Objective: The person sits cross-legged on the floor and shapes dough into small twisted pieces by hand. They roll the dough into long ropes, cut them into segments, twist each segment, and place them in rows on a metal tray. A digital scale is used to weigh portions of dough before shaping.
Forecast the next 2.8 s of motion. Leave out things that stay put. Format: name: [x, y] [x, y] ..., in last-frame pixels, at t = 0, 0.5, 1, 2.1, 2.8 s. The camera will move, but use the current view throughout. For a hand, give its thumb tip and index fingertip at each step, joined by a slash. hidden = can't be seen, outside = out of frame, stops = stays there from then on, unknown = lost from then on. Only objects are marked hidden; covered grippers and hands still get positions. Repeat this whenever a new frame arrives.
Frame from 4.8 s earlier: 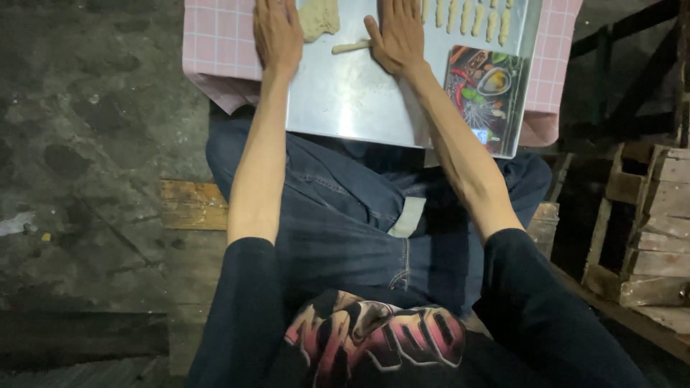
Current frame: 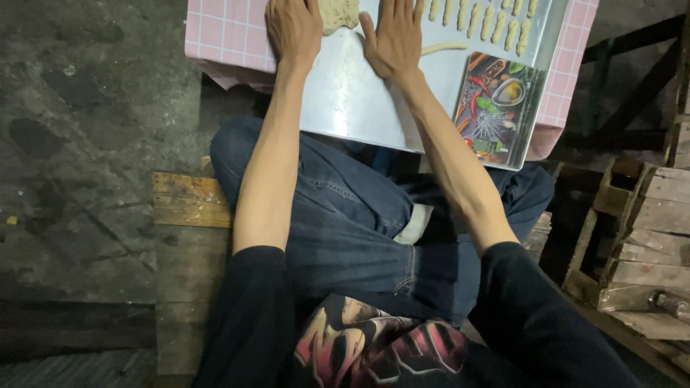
rolled dough rope: [425, 50] [417, 103] [415, 74] [409, 104] [404, 83]
right hand: [360, 16]/outside [353, 124]/[363, 94] [352, 55]/[375, 19] [391, 129]/[399, 96] [373, 99]/[391, 59]

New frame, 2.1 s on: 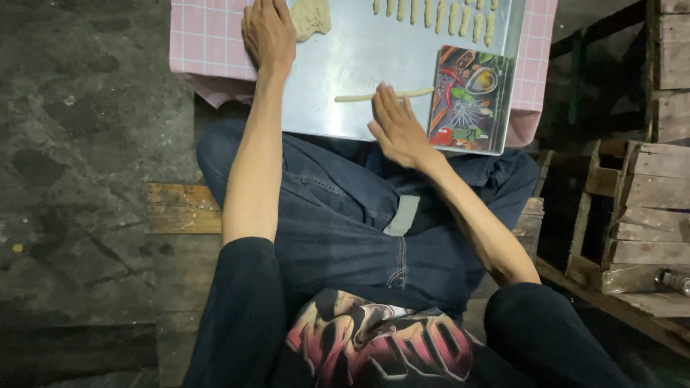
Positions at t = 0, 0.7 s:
rolled dough rope: [384, 96] [378, 77]
right hand: [369, 121]/[374, 90] [350, 95]/[364, 56]

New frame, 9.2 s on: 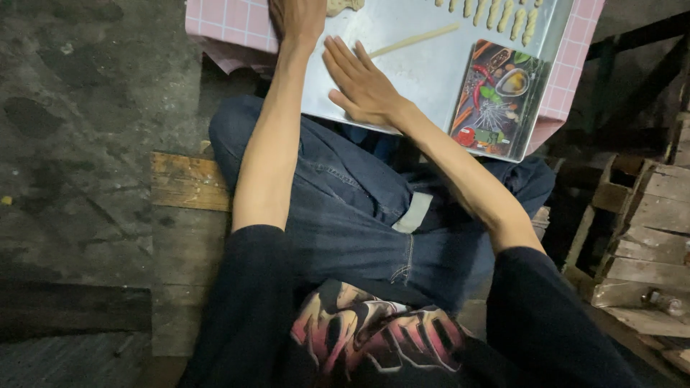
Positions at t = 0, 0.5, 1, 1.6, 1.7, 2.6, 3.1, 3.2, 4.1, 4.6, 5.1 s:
rolled dough rope: [403, 43] [396, 32] [389, 39] [386, 64] [386, 65] [403, 56] [403, 84] [401, 77] [406, 81] [401, 70] [395, 91]
right hand: [329, 94]/[321, 52] [352, 97]/[334, 63] [418, 23]/[413, 6] [433, 61]/[435, 57] [437, 64]/[438, 60] [387, 78]/[409, 38] [415, 106]/[436, 69] [414, 84]/[435, 47] [316, 113]/[327, 76] [305, 107]/[315, 68] [400, 92]/[402, 77]

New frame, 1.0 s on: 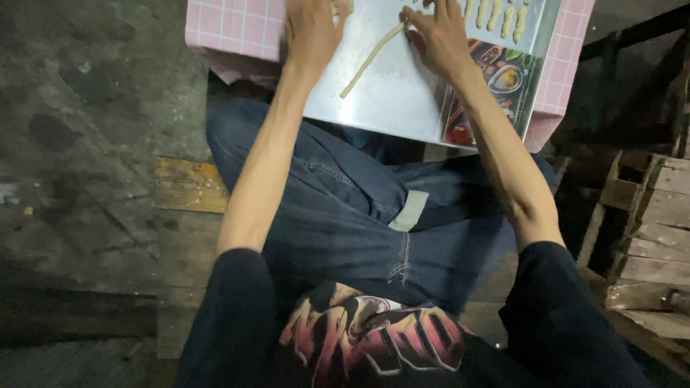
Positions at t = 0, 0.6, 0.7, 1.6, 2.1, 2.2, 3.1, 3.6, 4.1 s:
rolled dough rope: [382, 42] [381, 66] [380, 67] [396, 57] [396, 84] [394, 78] [398, 80] [393, 70] [388, 91]
right hand: [409, 26]/[404, 10] [426, 62]/[428, 58] [430, 65]/[431, 61] [380, 80]/[401, 40] [409, 105]/[429, 70] [407, 84]/[427, 48] [311, 114]/[322, 79] [300, 108]/[311, 73] [393, 92]/[395, 78]

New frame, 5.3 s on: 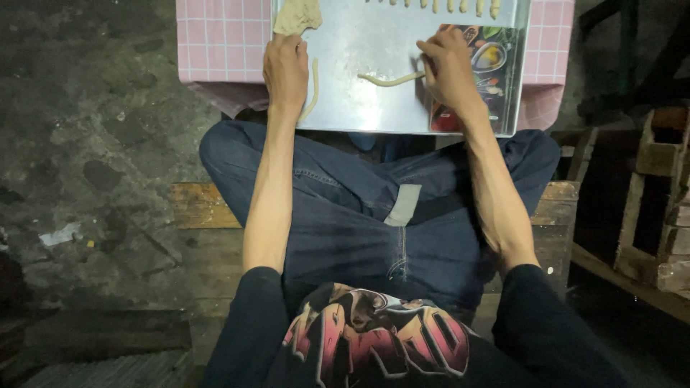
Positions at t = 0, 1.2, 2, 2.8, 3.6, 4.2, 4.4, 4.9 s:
rolled dough rope: [395, 82] [478, 61] [491, 74] [493, 62] [522, 49] [414, 40] [373, 70] [390, 90]
short dough rope piece: [315, 93] hidden hidden [297, 80] stops
left hand: [302, 45]/[304, 45] [365, 52]/[350, 30] [319, 54]/[303, 36] [462, 28]/[463, 28] outside outside [318, 26]/[317, 22] [321, 46]/[329, 41]
right hand: [420, 57]/[415, 42] [500, 87]/[499, 75] [562, 89]/[560, 80] [542, 71]/[542, 65] [492, 47]/[490, 43] [413, 47]/[407, 49] [374, 69]/[377, 65] [372, 84]/[375, 80]

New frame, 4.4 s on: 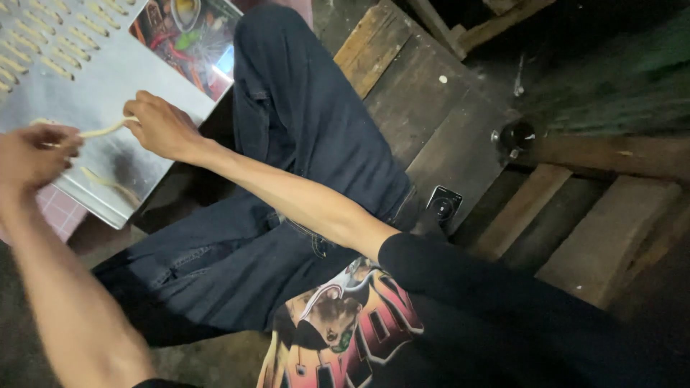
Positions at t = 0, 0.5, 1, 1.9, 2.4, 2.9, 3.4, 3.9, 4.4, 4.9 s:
rolled dough rope: [97, 133] [124, 131] [81, 143] [65, 117] [92, 136] [57, 120] [87, 152] [74, 158] [59, 164] [49, 139]
left hand: [82, 135]/[79, 134] [95, 146]/[95, 137] [100, 160]/[101, 161] unknown
right hand: [123, 124]/[126, 118] [142, 132]/[137, 128] [144, 105]/[136, 103] [127, 108]/[106, 70] [166, 137]/[153, 107] [107, 117]/[76, 79] [152, 163]/[142, 137] unknown

